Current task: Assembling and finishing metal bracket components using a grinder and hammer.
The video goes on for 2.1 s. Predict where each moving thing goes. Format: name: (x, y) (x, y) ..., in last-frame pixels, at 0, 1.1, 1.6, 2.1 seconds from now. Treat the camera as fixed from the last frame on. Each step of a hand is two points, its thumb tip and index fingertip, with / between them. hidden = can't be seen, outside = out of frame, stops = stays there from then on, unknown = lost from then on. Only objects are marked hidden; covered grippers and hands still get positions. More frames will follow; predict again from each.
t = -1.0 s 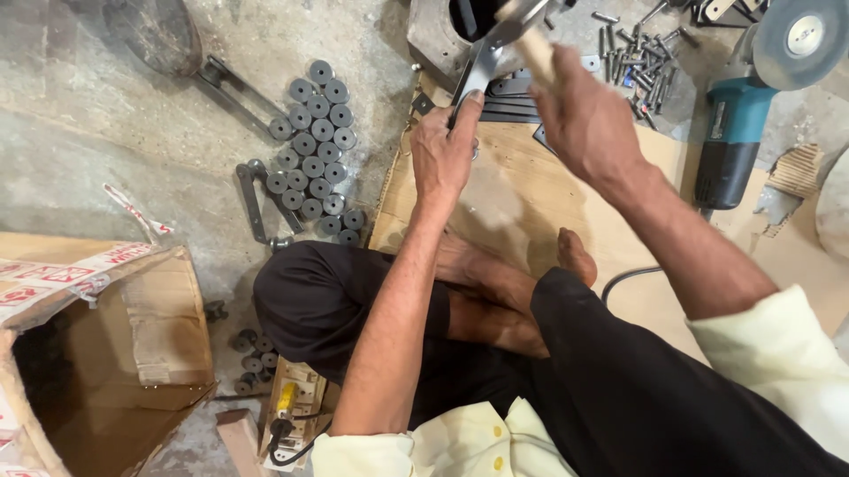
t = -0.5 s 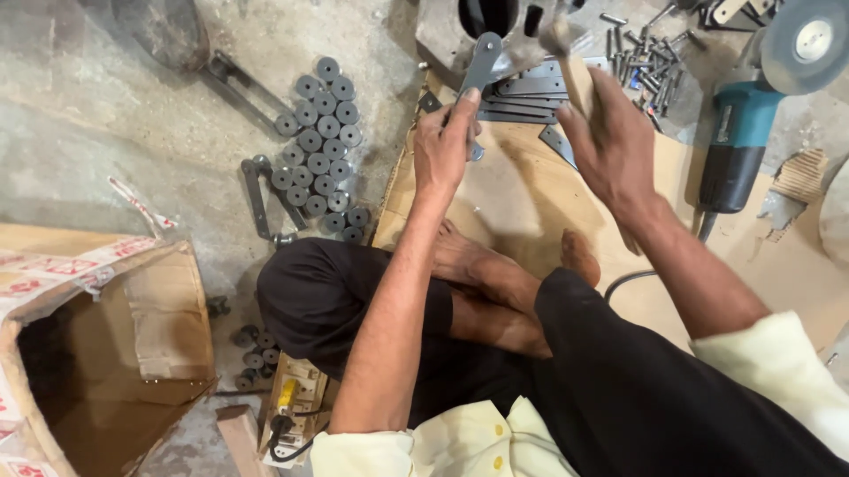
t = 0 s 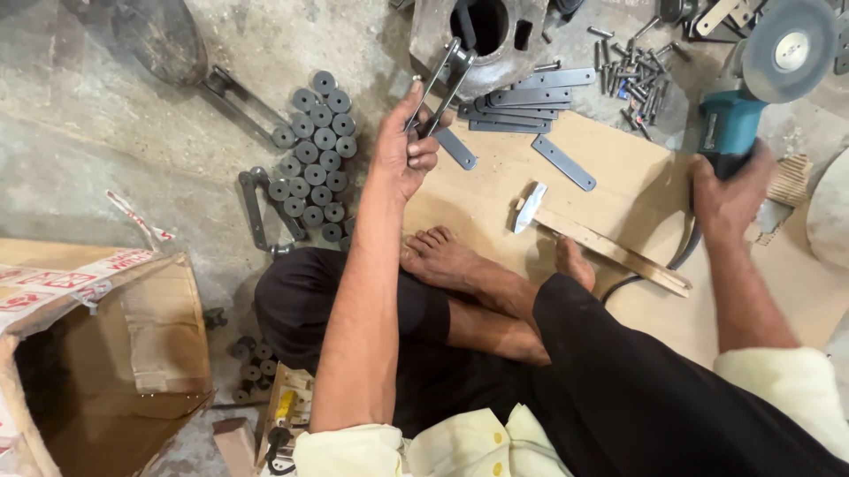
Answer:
metal bracket assembly: (440, 87) (456, 79) stops
teal angle grinder: (746, 99) (693, 126) (660, 128) (607, 101)
left hand: (413, 83)/(417, 115) (431, 99)/(439, 111) stops
right hand: (709, 168)/(766, 142) (712, 154)/(673, 138) (674, 146)/(639, 144) (587, 137)/(654, 98)

